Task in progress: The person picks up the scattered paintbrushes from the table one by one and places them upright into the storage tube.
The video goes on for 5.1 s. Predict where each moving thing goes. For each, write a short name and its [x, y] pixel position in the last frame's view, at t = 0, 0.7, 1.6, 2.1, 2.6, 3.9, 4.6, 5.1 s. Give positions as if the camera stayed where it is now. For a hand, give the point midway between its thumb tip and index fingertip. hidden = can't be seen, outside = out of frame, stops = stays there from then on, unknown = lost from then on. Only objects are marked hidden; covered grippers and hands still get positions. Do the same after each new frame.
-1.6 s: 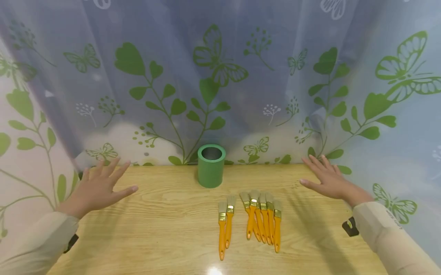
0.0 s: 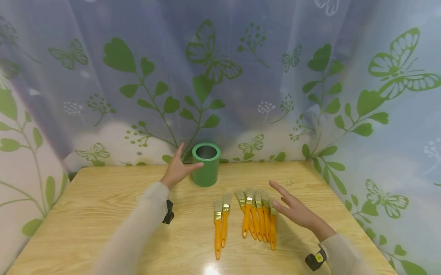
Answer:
green storage tube: [205, 165] [205, 165] [206, 165] [205, 168] [199, 175] [187, 198] stops
left hand: [195, 152] [202, 153] [205, 152] [204, 154] [197, 161] [183, 181] [187, 178] [188, 180]
right hand: [270, 188] [265, 193] [265, 196] stops

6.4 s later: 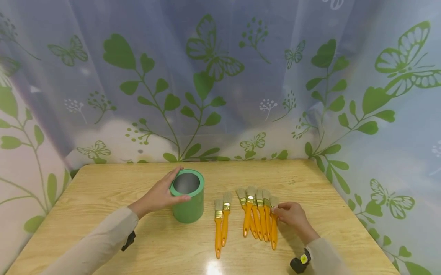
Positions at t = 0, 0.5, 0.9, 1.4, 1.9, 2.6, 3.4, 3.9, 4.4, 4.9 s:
orange-handled paintbrush: [274, 222] [275, 223] [276, 223] [280, 224] [276, 210] [238, 175] [212, 162] [201, 170] [197, 176] [189, 187]
right hand: [273, 204] [272, 209] [273, 210] [276, 210] [271, 194] [243, 164] [216, 153] [205, 162] [203, 166] [209, 168]

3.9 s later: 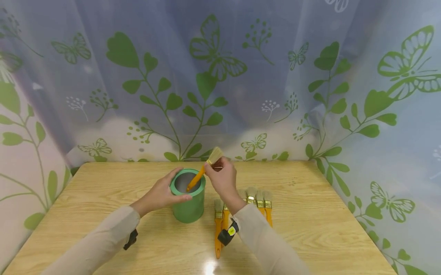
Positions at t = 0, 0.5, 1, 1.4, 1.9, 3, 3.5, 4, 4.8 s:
orange-handled paintbrush: [203, 170] [198, 176] [190, 187] stops
orange-handled paintbrush: [269, 215] [269, 215] [269, 215] [269, 215] [269, 215] [269, 216] [270, 216] [273, 217] [260, 193]
right hand: [207, 163] [204, 166] [211, 168] [231, 171] [259, 179] [266, 200] [266, 202] [270, 203] [264, 178]

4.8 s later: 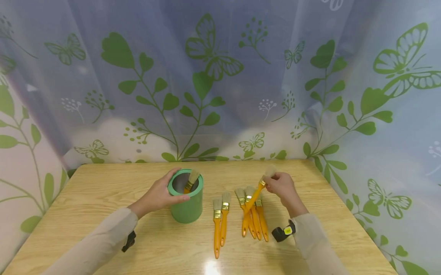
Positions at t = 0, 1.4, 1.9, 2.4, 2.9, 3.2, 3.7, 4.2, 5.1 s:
orange-handled paintbrush: [258, 192] [202, 171] [196, 181] [189, 188] stops
right hand: [262, 177] [207, 163] [201, 174] [213, 172] [239, 178] [251, 185] [259, 197] [257, 201] [263, 199]

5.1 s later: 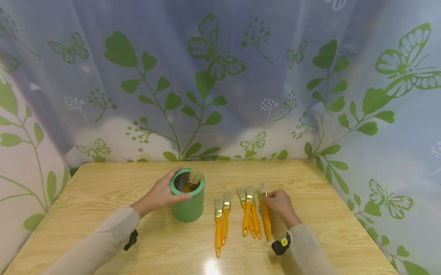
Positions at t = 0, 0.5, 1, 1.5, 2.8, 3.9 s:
orange-handled paintbrush: [266, 211] [265, 202] [255, 192] [236, 180] [201, 174] [191, 186]
right hand: [264, 198] [262, 190] [254, 179] [238, 170] [205, 169] [245, 184]

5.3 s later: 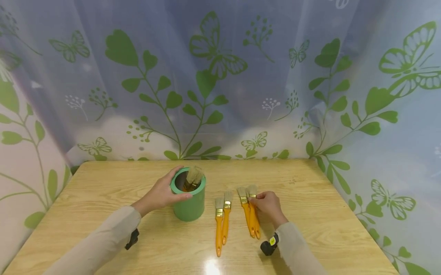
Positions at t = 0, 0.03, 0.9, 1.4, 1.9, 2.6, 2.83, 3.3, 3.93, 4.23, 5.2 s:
orange-handled paintbrush: [252, 211] [252, 211] [256, 204] [247, 190] [233, 176] [212, 165] [208, 164] [197, 181] [194, 185] stops
right hand: [251, 197] [252, 197] [254, 187] [247, 177] [237, 165] [218, 156] [213, 158] [205, 171] [229, 179] [244, 185] [250, 198]

